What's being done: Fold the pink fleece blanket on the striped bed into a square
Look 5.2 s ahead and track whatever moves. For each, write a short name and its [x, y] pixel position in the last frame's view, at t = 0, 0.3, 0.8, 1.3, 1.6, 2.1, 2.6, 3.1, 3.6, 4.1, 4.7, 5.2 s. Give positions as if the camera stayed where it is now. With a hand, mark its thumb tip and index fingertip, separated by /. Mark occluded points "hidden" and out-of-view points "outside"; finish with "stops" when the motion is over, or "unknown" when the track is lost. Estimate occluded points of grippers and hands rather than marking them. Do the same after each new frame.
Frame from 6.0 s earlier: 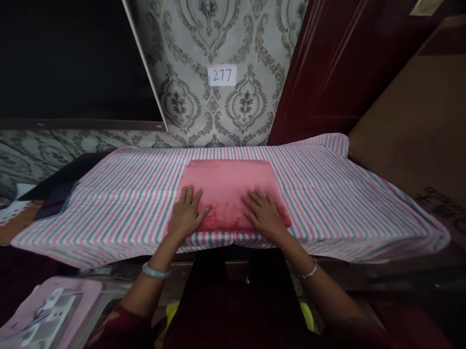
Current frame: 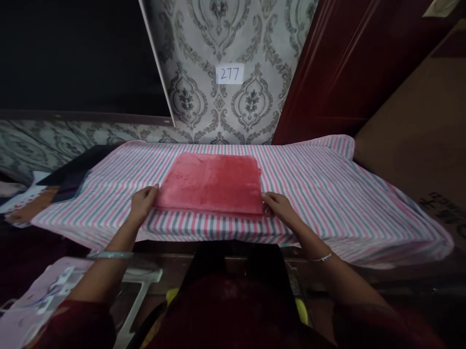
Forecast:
left hand: [158, 186]/[158, 196] [168, 192]/[162, 199] [174, 185]/[173, 188] [165, 199]/[161, 196] [198, 193]/[196, 177] [225, 222]/[231, 208] [228, 228]/[241, 213] [228, 228]/[241, 213] [211, 180]/[219, 173] [208, 178]/[214, 170] [202, 172]/[206, 164] [199, 172]/[201, 165]

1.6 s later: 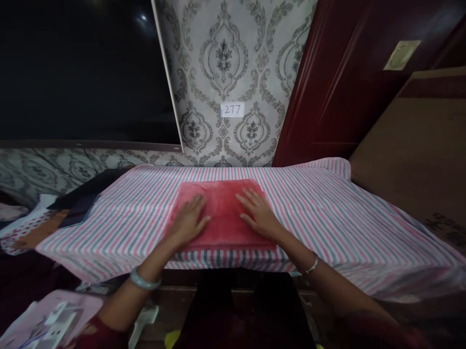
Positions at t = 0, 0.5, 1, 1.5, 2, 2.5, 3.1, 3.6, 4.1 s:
left hand: [207, 216]/[204, 199] [234, 246]/[239, 230] [237, 253]/[249, 236] [237, 253]/[249, 236] [220, 203]/[227, 196] [215, 200]/[220, 192] [209, 194]/[212, 186] [206, 194]/[208, 187] [202, 199]/[200, 186]
right hand: [240, 214]/[237, 197] [233, 213]/[223, 209] [230, 201]/[223, 190] [229, 194]/[225, 185] [220, 224]/[209, 211] [203, 233]/[195, 216] [196, 234]/[185, 218] [190, 247]/[179, 229] [209, 232]/[201, 219]

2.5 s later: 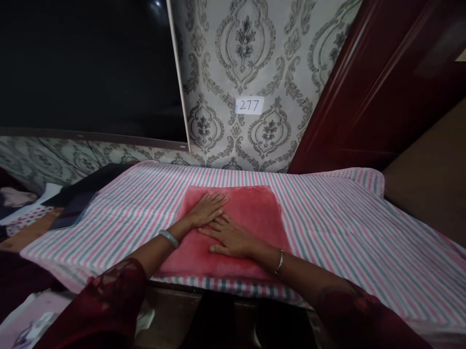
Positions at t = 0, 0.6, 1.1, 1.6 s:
left hand: [222, 210]/[228, 200] [216, 202]/[220, 192] [212, 201]/[214, 192] [207, 209]/[206, 193]
right hand: [207, 253]/[198, 229] [198, 257]/[187, 234] [190, 270]/[178, 245] [214, 255]/[205, 236]

